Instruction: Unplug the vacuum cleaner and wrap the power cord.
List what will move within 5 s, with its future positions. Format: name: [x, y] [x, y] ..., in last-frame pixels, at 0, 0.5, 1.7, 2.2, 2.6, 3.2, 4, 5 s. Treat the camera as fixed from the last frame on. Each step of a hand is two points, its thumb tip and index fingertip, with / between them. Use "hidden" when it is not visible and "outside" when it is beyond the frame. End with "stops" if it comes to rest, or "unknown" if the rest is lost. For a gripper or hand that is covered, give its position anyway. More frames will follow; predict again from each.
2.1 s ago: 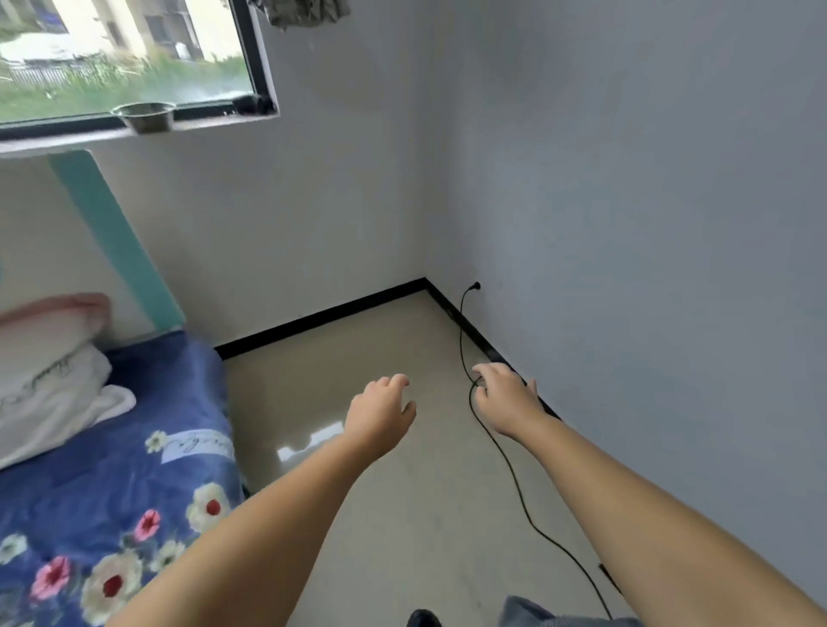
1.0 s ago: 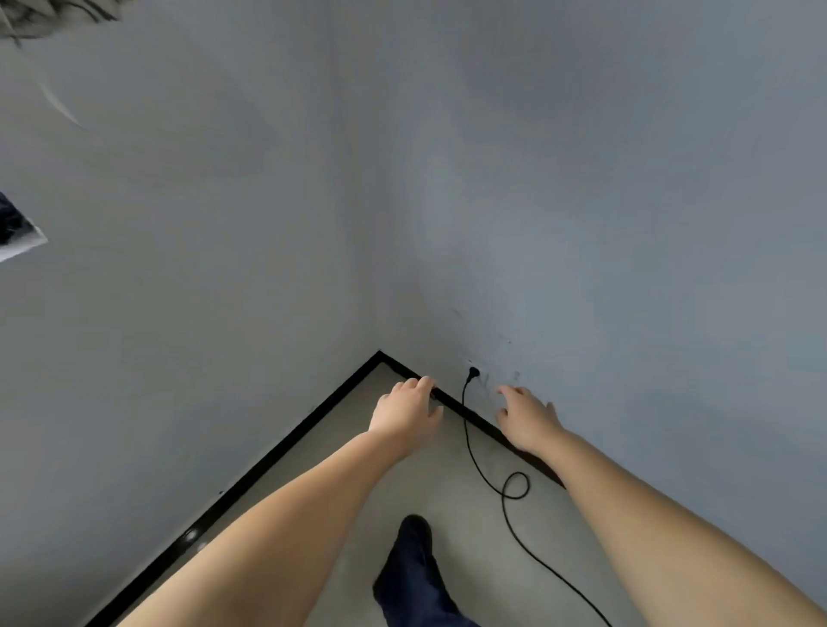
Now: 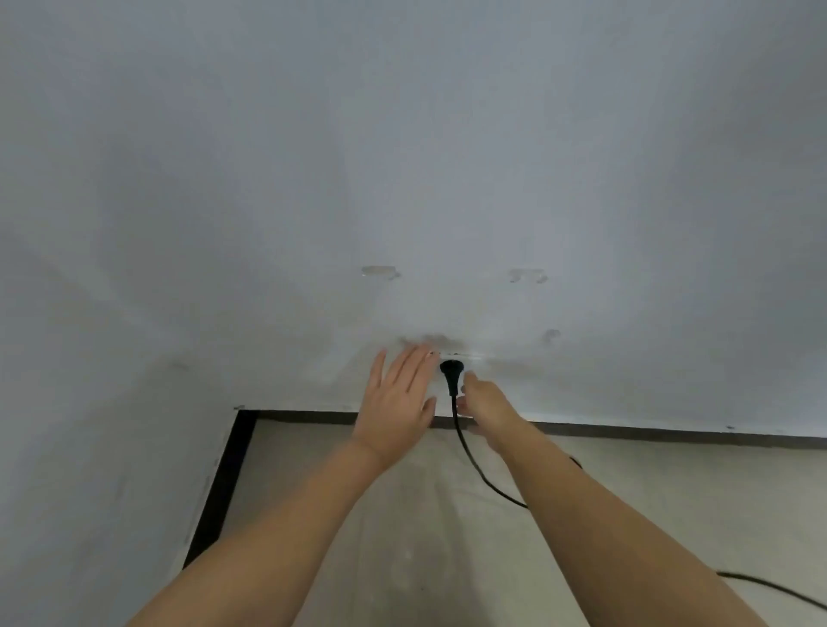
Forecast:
black power cord with plug: [486, 481] [471, 441] hidden hidden hidden hidden hidden hidden
left hand: [428, 397]/[430, 355] [416, 376]/[439, 323] unknown
right hand: [470, 374]/[458, 396] [455, 360]/[439, 380] unknown

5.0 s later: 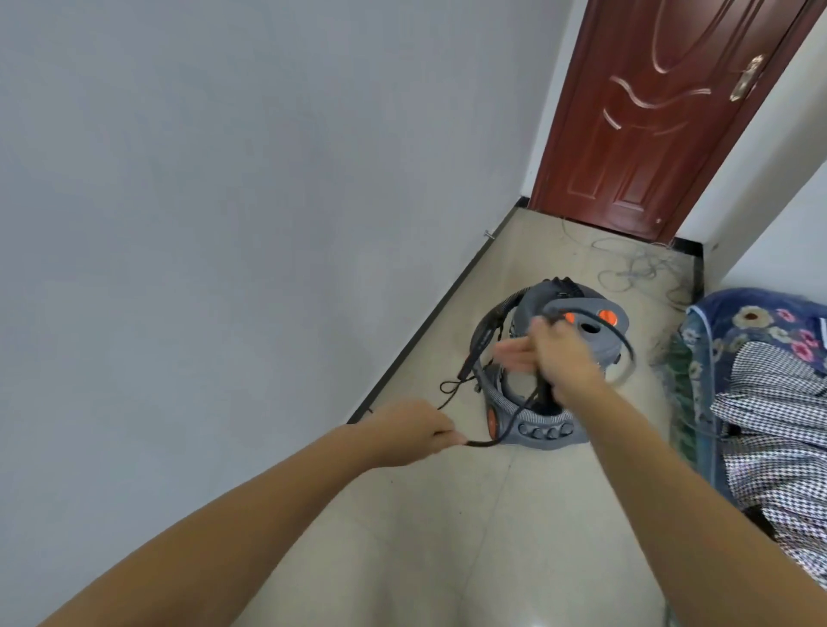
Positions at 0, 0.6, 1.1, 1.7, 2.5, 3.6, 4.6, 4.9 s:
black power cord with plug: [527, 403] [566, 425] [611, 394] [518, 427] [646, 350] [589, 241] [551, 227] [583, 206]
left hand: [462, 430]/[426, 443] [383, 400]/[350, 417] [417, 450]/[391, 465] [462, 384]/[433, 394] [464, 338]/[451, 348] [469, 225]/[466, 229] [555, 224]/[541, 232] [574, 210]/[594, 189]
right hand: [529, 325]/[514, 345] [581, 372]/[590, 393] [658, 324]/[663, 331] [499, 375]/[515, 402] [685, 304]/[686, 309] [605, 216]/[611, 230] [559, 214]/[560, 218] [579, 211]/[589, 211]

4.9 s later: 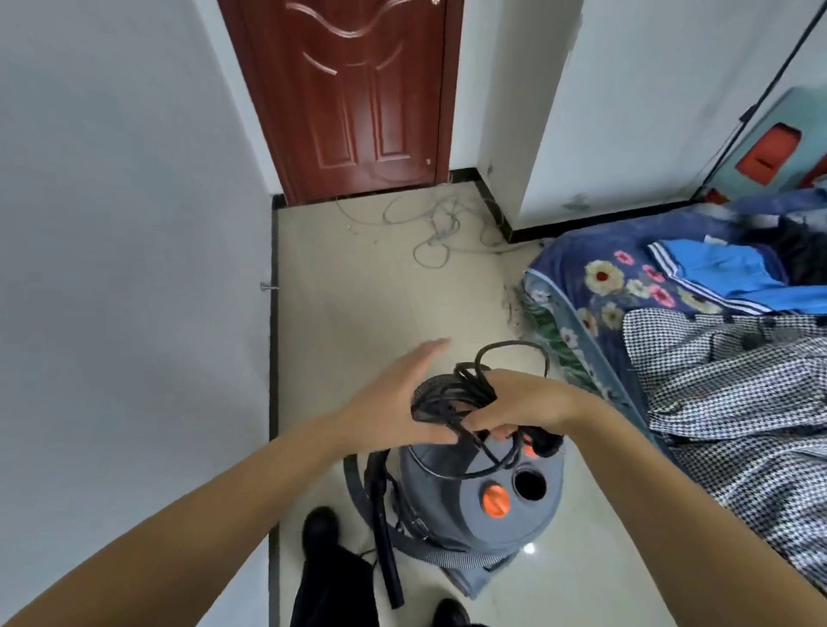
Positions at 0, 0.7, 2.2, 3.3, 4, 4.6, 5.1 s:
black power cord with plug: [463, 403] [461, 383] [409, 448] [419, 445] [444, 437] [449, 421] [452, 385]
gray canister vacuum cleaner: [472, 481] [472, 481] [472, 481] [472, 481] [472, 481] [462, 460] [469, 420]
left hand: [453, 423]/[450, 341] [472, 365]/[470, 356] [474, 422]/[477, 417] [477, 424]/[491, 424] [492, 397]/[505, 401] [466, 422]/[490, 413] [466, 379]/[473, 367]
right hand: [467, 427]/[488, 423] [432, 381]/[443, 367] [435, 435]/[431, 445] [450, 437]/[466, 453] [450, 467]/[468, 464] [455, 456]/[502, 508] [472, 407]/[526, 437]

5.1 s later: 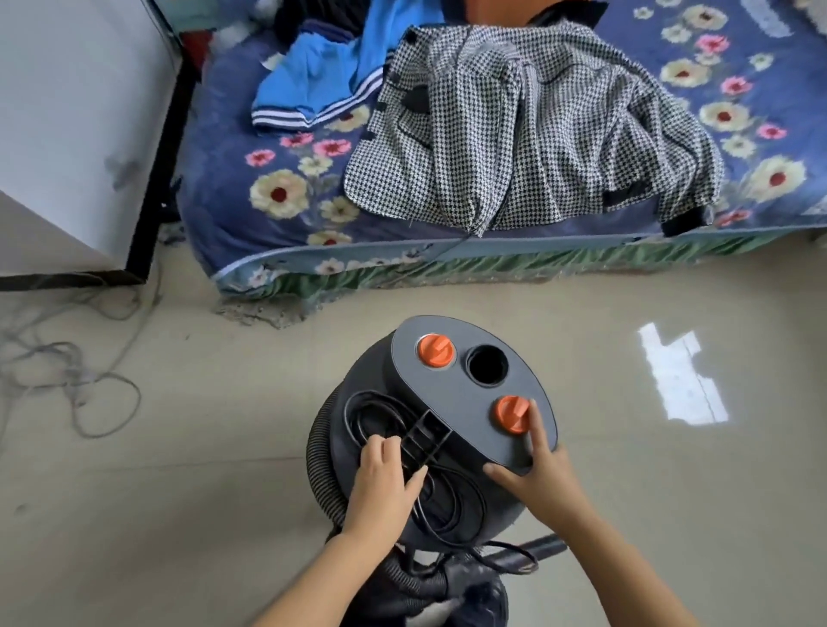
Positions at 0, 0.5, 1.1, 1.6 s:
black power cord with plug: [429, 485] [235, 419] [83, 354] [36, 277]
gray canister vacuum cleaner: [434, 440] [236, 384] [76, 321] [17, 252]
left hand: [425, 458]/[400, 434] [219, 395]/[201, 384] [54, 336]/[31, 332] [20, 277]/outside
right hand: [479, 464]/[530, 395] [279, 386]/[317, 322] [104, 306]/[134, 248] [56, 229]/[73, 181]

